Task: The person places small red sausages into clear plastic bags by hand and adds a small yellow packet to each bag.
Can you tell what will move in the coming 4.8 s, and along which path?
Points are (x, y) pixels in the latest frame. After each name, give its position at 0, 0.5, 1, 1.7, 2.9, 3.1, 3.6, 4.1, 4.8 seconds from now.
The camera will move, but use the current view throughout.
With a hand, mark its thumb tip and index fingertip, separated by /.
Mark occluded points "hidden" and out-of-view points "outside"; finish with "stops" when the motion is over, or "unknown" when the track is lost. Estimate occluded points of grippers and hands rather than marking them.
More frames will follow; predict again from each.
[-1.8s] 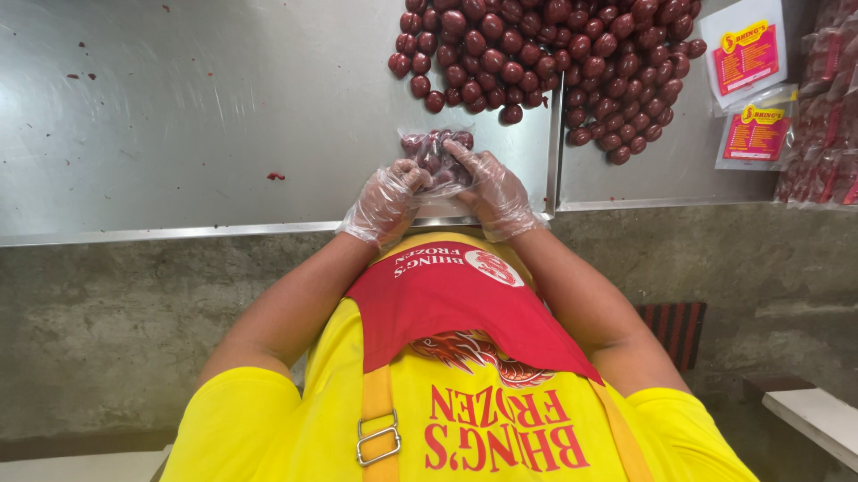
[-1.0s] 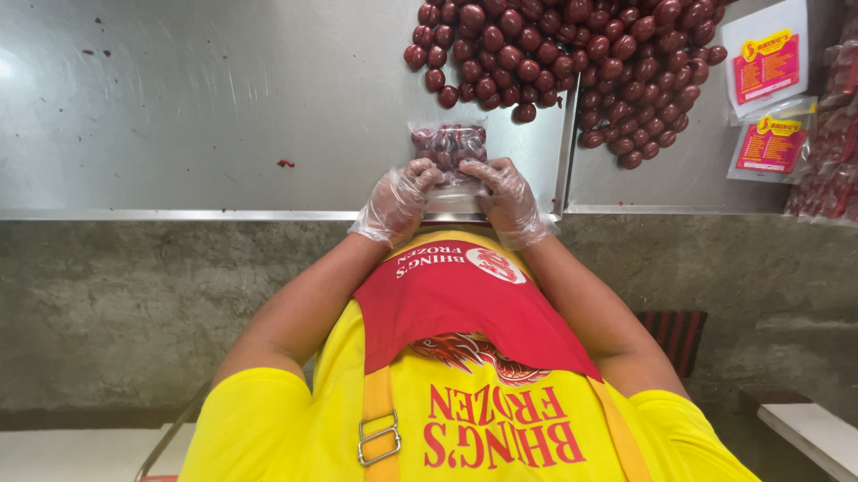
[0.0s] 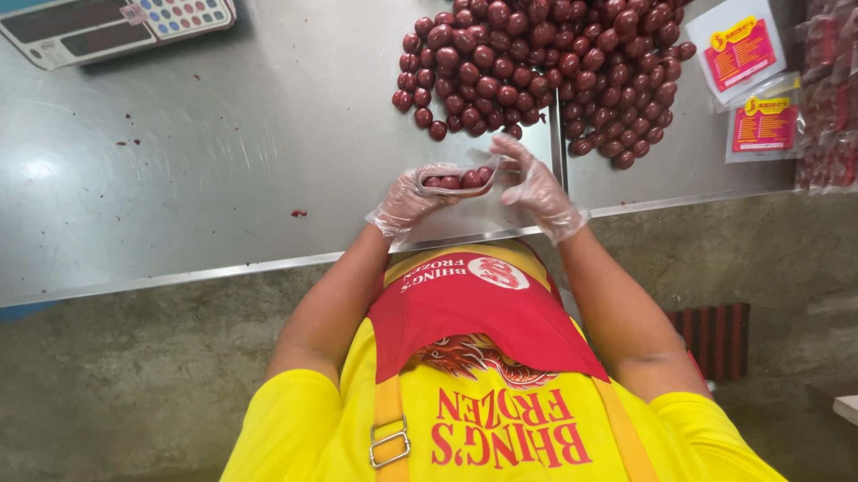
clear sausage bag with pink and yellow label: (457, 179) (458, 201) (463, 197) (523, 176) outside outside outside outside hidden
string of small red sausages: hidden hidden hidden hidden hidden hidden hidden (628, 33) (466, 152)
left hand: (456, 201)/(459, 174) (449, 207)/(454, 193) (445, 195)/(428, 199) (498, 174)/(499, 169) (541, 184)/(531, 190) (544, 189)/(534, 195) (550, 143)/(539, 126) (602, 69)/(603, 53) (413, 153)/(424, 145)
right hand: (500, 192)/(498, 141) (464, 215)/(464, 192) (476, 207)/(471, 176) (528, 182)/(504, 179) outside outside (847, 51)/outside (619, 99)/(610, 86) (516, 118)/(514, 107)

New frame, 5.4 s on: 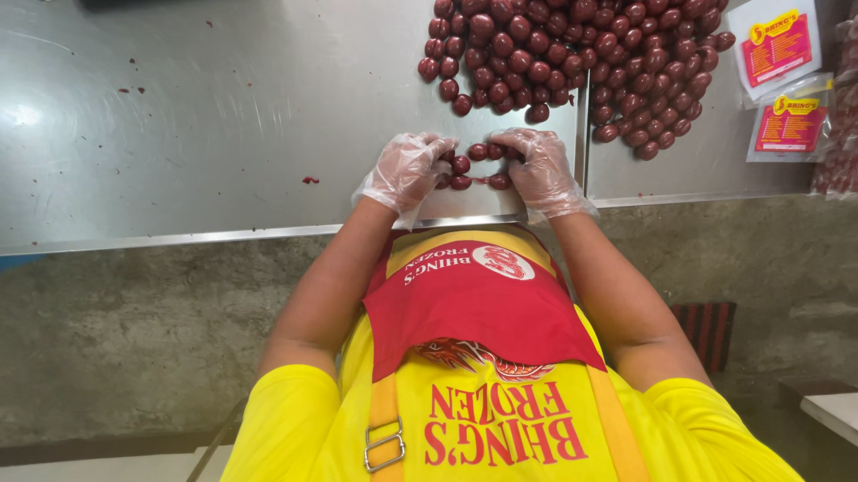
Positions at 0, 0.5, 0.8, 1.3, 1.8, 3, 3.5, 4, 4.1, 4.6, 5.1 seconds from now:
clear sausage bag with pink and yellow label: (788, 126) (788, 126) (788, 126) (788, 126) (788, 126) (818, 120) (823, 134) (783, 154) (785, 171) (567, 113) (507, 117)
string of small red sausages: (472, 169) (478, 166) (489, 166) (515, 166) (513, 166) (515, 173) (501, 167) (504, 187) stops
left hand: (445, 167)/(455, 140) (455, 168)/(447, 129) (464, 189)/(441, 130) (503, 216)/(479, 151) (500, 184)/(494, 150) (562, 176)/(560, 150) (561, 181)/(563, 160) (542, 150)/(544, 116) (588, 159)/(597, 121) (547, 112)/(551, 105) (499, 133)/(453, 75)
right hand: (511, 158)/(491, 138) (515, 168)/(500, 151) (515, 207)/(515, 182) (518, 199)/(531, 180) (749, 142)/(800, 132) (765, 149)/(777, 150) (787, 160)/(791, 161) (825, 157)/(818, 159) (799, 155)/(795, 157) (628, 107)/(631, 75) (503, 129)/(505, 140)

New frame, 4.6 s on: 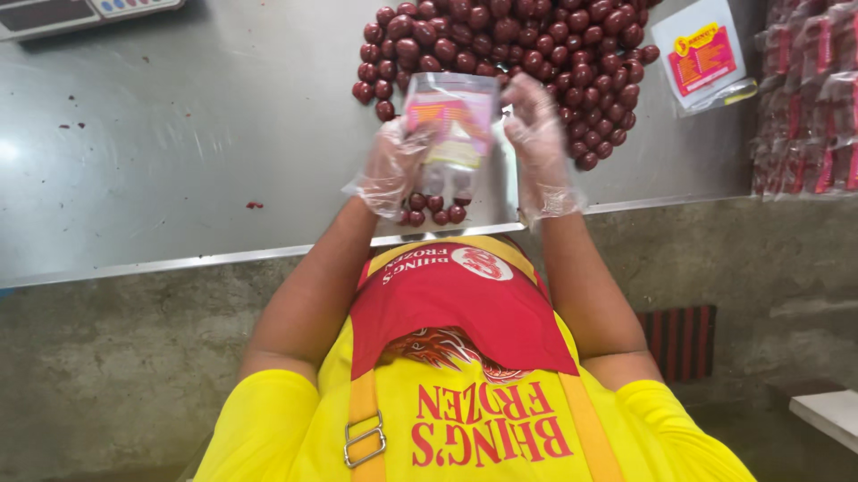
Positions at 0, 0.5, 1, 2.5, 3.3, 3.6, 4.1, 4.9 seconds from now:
clear sausage bag with pink and yellow label: (449, 127) (393, 133) (384, 121) (425, 159) (439, 161) (439, 156) (434, 157) (428, 157)
left hand: (439, 127)/(446, 121) (393, 148)/(342, 95) (369, 152)/(384, 118) (415, 185)/(403, 165) (431, 189)/(425, 173) (435, 182)/(415, 164) (428, 185)/(413, 176) (406, 197)/(432, 168)
right hand: (501, 119)/(504, 90) (407, 145)/(410, 156) (436, 129)/(444, 121) (445, 189)/(445, 180) (452, 192)/(461, 179) (448, 185)/(456, 176) (436, 197)/(440, 146) (451, 220)/(436, 170)

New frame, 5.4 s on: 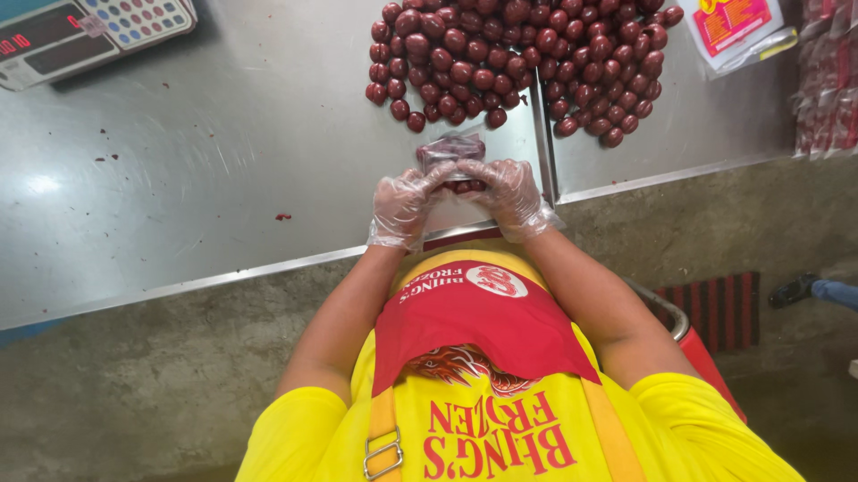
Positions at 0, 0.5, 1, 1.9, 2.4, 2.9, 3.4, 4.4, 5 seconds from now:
clear sausage bag with pink and yellow label: (452, 155) (454, 162) (455, 172) (465, 196) (459, 173) (456, 168) (463, 167) (437, 189) (743, 121)
string of small red sausages: (456, 169) (456, 156) (456, 167) (466, 196) (458, 173) (455, 168) (459, 166) hidden hidden
left hand: (442, 195)/(456, 170) (438, 178)/(448, 174) (433, 194)/(443, 182) (408, 174)/(420, 160) (454, 192)/(460, 170) (454, 183)/(449, 156) (455, 181)/(455, 162) (445, 197)/(435, 170) (704, 200)/(756, 129)
right hand: (460, 202)/(456, 170) (476, 186)/(470, 174) (464, 205)/(473, 192) (487, 175)/(483, 169) (490, 188)/(490, 141) (458, 189)/(461, 164) (467, 175)/(470, 160) (515, 168)/(513, 157) (794, 108)/(771, 95)

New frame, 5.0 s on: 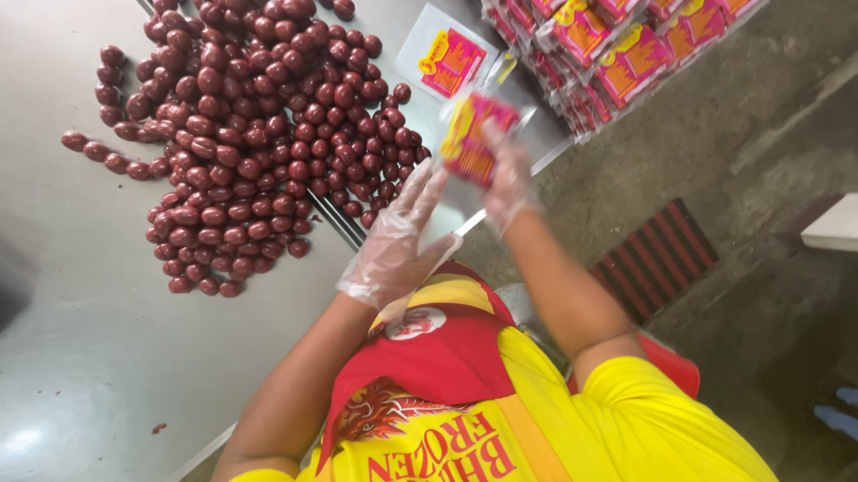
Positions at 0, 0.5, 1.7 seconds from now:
clear sausage bag with pink and yellow label: (477, 138) outside hidden
left hand: (452, 243)/(440, 174) (371, 271)/(343, 250) (325, 224)/(304, 201)
right hand: (492, 118)/(481, 109) outside (378, 242)/(367, 249)

